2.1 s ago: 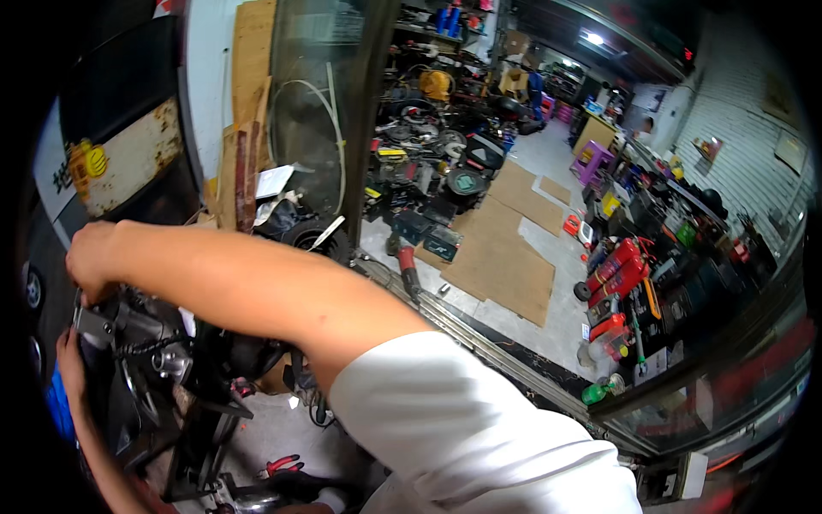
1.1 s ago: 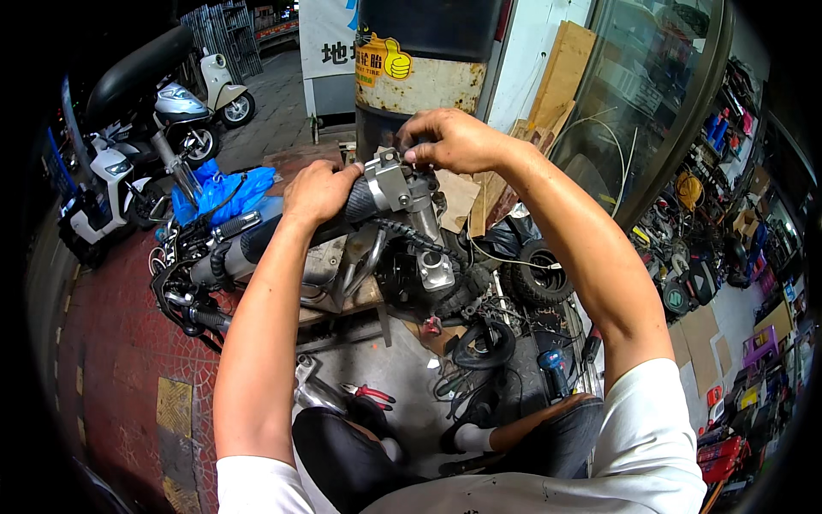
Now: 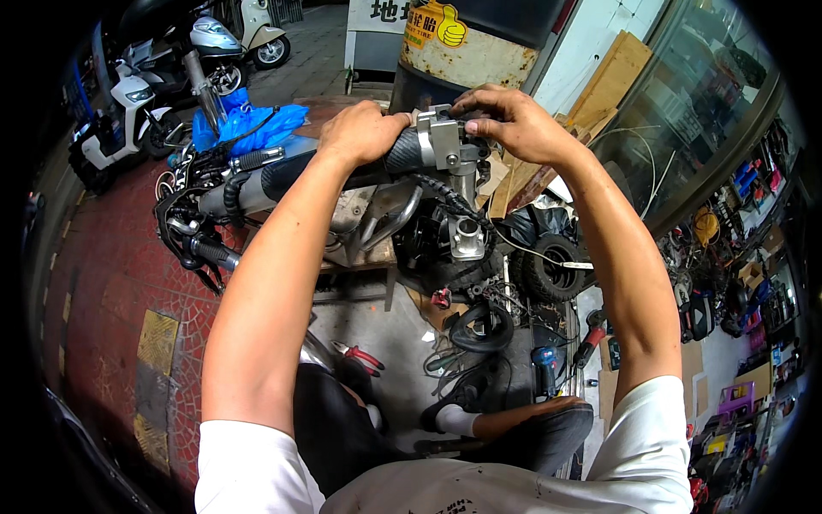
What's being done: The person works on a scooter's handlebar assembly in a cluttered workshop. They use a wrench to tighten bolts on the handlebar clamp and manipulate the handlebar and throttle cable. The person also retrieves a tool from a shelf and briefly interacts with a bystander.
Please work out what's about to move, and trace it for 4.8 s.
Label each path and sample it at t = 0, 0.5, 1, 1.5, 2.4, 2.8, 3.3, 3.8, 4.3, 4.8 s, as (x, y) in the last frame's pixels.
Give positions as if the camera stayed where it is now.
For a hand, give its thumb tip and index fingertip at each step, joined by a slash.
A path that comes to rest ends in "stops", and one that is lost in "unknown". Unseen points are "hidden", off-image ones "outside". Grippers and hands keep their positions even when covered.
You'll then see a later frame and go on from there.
left hand: (406, 117)/(378, 123) (411, 114)/(377, 123) (412, 116)/(375, 125) (407, 115)/(377, 122) (385, 113)/(379, 125) (377, 108)/(371, 122) (382, 110)/(375, 124) (385, 109)/(374, 122) stops
right hand: (468, 123)/(461, 113) (470, 123)/(464, 111) (465, 128)/(470, 117) (461, 128)/(470, 112) (446, 132)/(453, 112) (440, 130)/(446, 104) (443, 132)/(442, 115) (445, 131)/(450, 114) (450, 134)/(451, 124) (448, 132)/(457, 120)

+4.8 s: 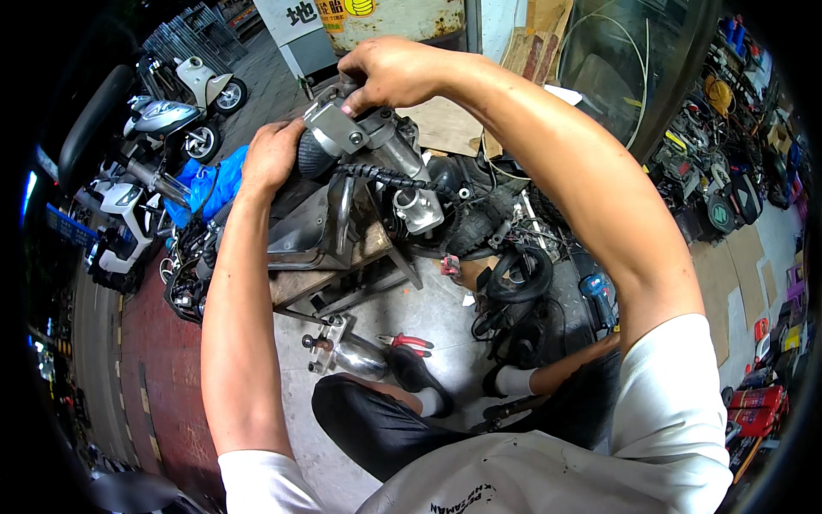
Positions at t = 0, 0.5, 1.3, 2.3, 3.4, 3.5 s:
left hand: (300, 119)/(302, 129) (304, 116)/(305, 126) (294, 120)/(299, 129) (239, 136)/(250, 148) (302, 127)/(304, 137) (304, 124)/(305, 136)
right hand: (348, 110)/(358, 91) (349, 107)/(355, 95) (345, 110)/(349, 94) (343, 113)/(331, 117) (358, 109)/(353, 95) (359, 109)/(356, 95)

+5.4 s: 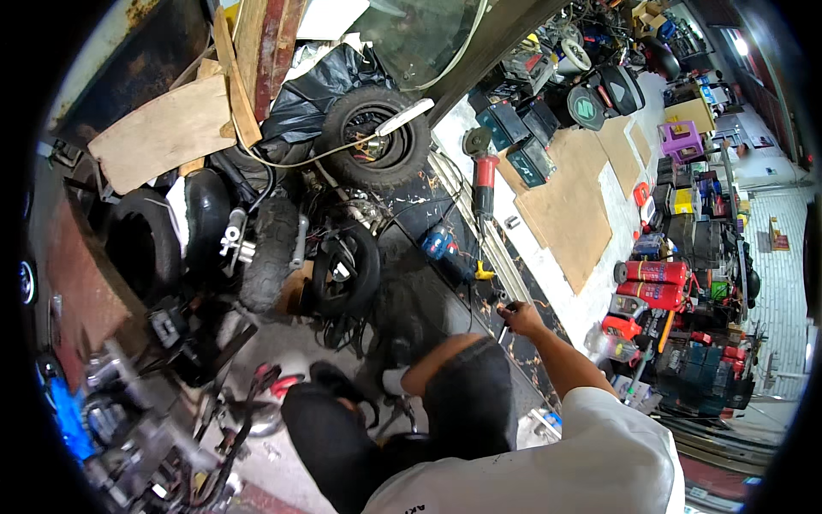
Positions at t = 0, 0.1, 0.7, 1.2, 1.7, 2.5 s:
L-shaped metal hex wrench: (503, 326) (503, 342) (622, 444) (651, 365) (705, 244) (676, 84)
right hand: (499, 316)/(507, 319) (510, 339)/(516, 344) (622, 438)/(612, 449) (657, 351)/(646, 362) (709, 244)/(702, 247) (675, 77)/(667, 85)

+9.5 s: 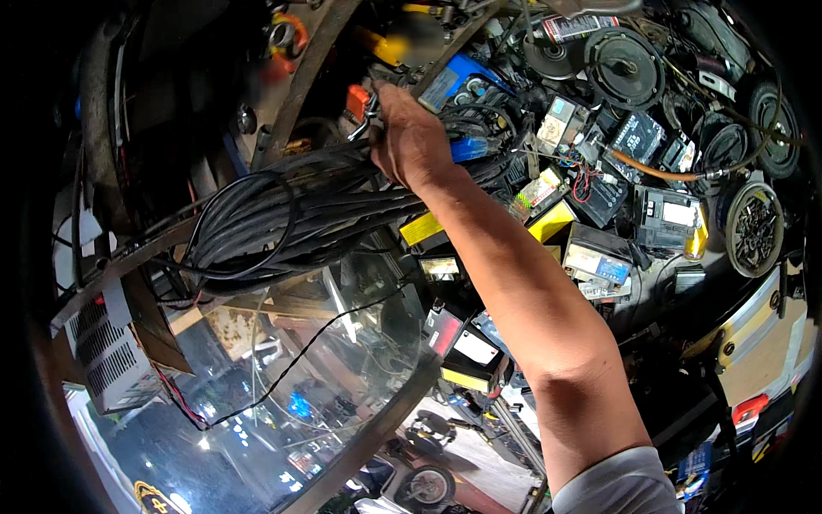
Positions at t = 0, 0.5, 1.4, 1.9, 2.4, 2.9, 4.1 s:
L-shaped metal hex wrench: hidden hidden hidden hidden hidden (477, 100) (74, 172)
hex key set in orange holder: (361, 105) (369, 90) hidden hidden hidden (343, 98) hidden
right hand: (378, 125)/(379, 89) (361, 108)/(373, 83) (346, 117)/(353, 95) (313, 41)/(319, 31) (321, 47)/(330, 33) (514, 49)/(497, 68) (71, 182)/(80, 159)

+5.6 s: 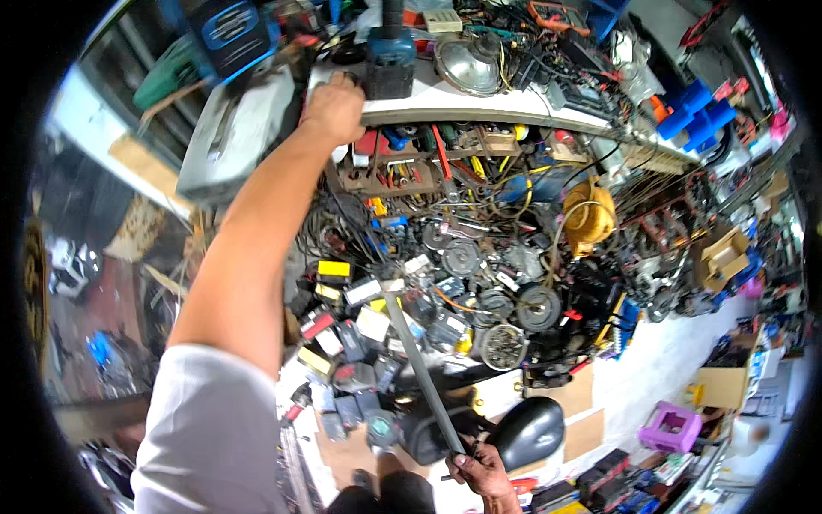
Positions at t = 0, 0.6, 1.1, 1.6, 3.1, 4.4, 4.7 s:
L-shaped metal hex wrench: (453, 477) outside outside outside (100, 377) (117, 371) (197, 480)
long gray metal pipe: (425, 379) (431, 494) outside (277, 476) (251, 506) outside outside
left hand: (361, 126)/(346, 99) outside outside outside (94, 371)/(99, 372) (110, 353)/(114, 359) (199, 475)/(203, 480)
right hand: (457, 456)/(448, 441) outside outside (289, 485)/(292, 492) outside outside outside

